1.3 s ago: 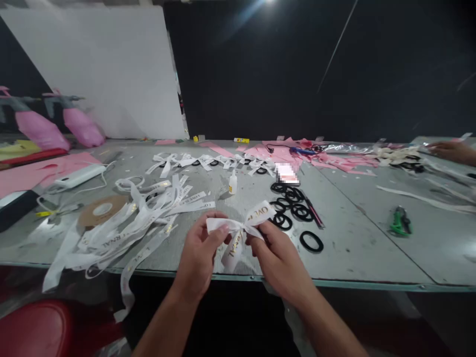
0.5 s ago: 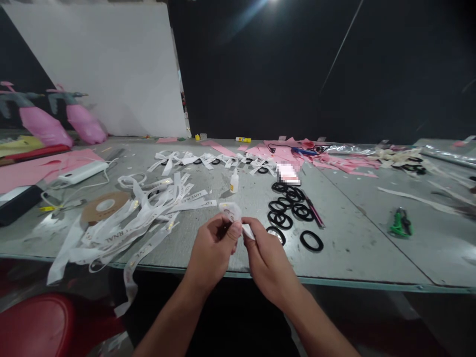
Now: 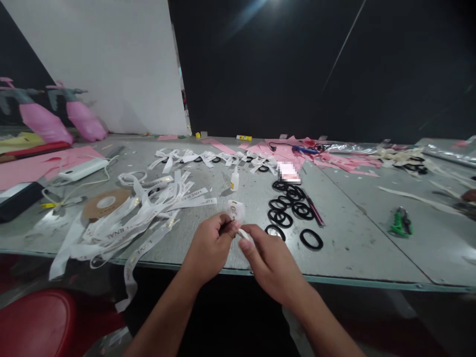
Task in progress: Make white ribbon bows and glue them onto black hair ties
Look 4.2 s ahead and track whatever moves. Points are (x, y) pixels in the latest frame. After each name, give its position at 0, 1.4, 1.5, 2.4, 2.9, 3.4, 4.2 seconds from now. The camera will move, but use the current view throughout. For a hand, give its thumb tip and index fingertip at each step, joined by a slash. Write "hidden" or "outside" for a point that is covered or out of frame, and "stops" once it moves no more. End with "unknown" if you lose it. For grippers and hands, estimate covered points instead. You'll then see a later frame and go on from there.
white ribbon bow: (238, 220) (230, 223) (227, 222) (211, 217) stops
black hair tie: (274, 233) (274, 233) (274, 233) (274, 233) (274, 233) (241, 223) (239, 237)
left hand: (240, 222)/(237, 234) (228, 222)/(219, 211) (226, 224)/(216, 213) (239, 241)/(244, 230) (246, 247)/(250, 235) (238, 234)/(229, 214) (218, 229)/(219, 229)
right hand: (239, 237)/(235, 235) (233, 214)/(233, 214) (239, 209)/(237, 208) (272, 227)/(258, 224) (301, 233)/(297, 227) (244, 221)/(242, 221) (263, 238)/(270, 229)

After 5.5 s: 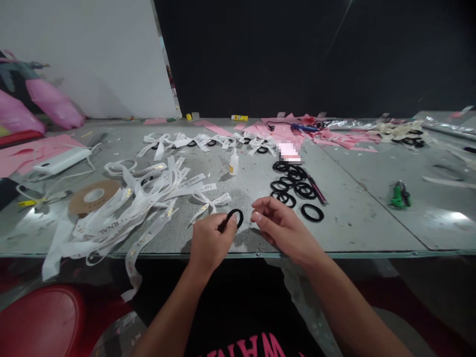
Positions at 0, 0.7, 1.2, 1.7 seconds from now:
black hair tie: (234, 219) (246, 200) stops
small glue bottle with yellow label: (234, 163) (234, 163) (233, 161) (259, 153)
left hand: (234, 217)/(229, 234) (232, 222)/(233, 221) (233, 224)/(236, 227) (229, 286)/(236, 287)
right hand: (251, 215)/(250, 209) (245, 191)/(242, 193) (228, 163)/(233, 161) (258, 153)/(259, 149)

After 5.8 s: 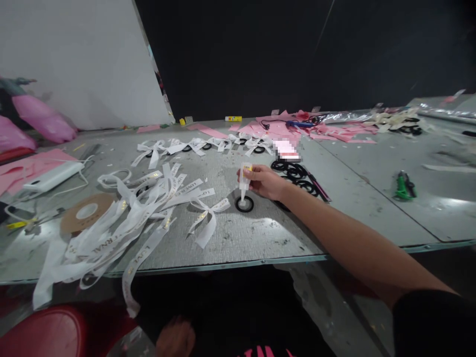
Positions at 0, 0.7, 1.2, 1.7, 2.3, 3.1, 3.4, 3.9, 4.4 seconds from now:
small glue bottle with yellow label: (245, 179) (242, 185) (242, 186) (242, 186) (243, 186) (244, 185) (248, 173) (254, 160) (256, 164)
left hand: (184, 327)/(191, 327) (186, 326)/(191, 323) (186, 324)/(191, 323) (187, 326)/(194, 327) (186, 326)/(194, 326) (186, 325)/(194, 324) (186, 324)/(192, 326) (193, 280)/(202, 271) (212, 210)/(210, 211)
right hand: (238, 171)/(240, 176) (231, 175)/(242, 183) (230, 180)/(242, 184) (230, 180)/(243, 184) (232, 182)/(244, 183) (232, 180)/(244, 181) (243, 168)/(251, 167) (251, 167)/(261, 160) (251, 172)/(261, 160)

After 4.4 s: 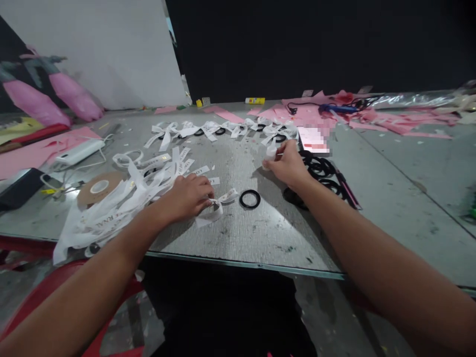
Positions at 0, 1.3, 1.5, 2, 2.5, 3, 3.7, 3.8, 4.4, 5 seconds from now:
white ribbon bow: (218, 203) (242, 206) (242, 206) (243, 205) (244, 211) (245, 210) (242, 205) (242, 204) (244, 204) (248, 202)
left hand: (213, 201)/(211, 201) (233, 197)/(233, 195) (233, 199)/(234, 197) (230, 199)/(234, 182) (240, 204)/(246, 202) (240, 204)/(247, 200) (213, 191)/(217, 179) (214, 191)/(218, 180) (229, 202)/(239, 199) (236, 213)/(247, 206)
right hand: (263, 163)/(277, 150) (253, 205)/(253, 199) (255, 207)/(254, 200) (256, 202)/(249, 200) (251, 204)/(246, 203) (252, 204)/(246, 204) (248, 194)/(246, 197) (246, 198)/(248, 200) (255, 189)/(255, 193) (257, 189)/(249, 189)

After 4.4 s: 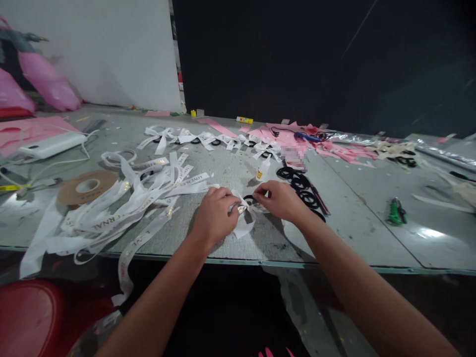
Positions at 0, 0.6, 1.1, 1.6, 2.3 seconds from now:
white ribbon bow: (245, 208) (245, 208) (241, 205) (232, 185) (233, 173)
black hair tie: (250, 199) (248, 199) (241, 193) (229, 177) (232, 166)
left hand: (234, 206)/(242, 203) (239, 216)/(249, 210) (213, 192)/(219, 190) stops
right hand: (255, 195)/(253, 199) (255, 196)/(246, 196) (243, 189)/(236, 191) (233, 175)/(225, 177) (236, 162)/(234, 164)

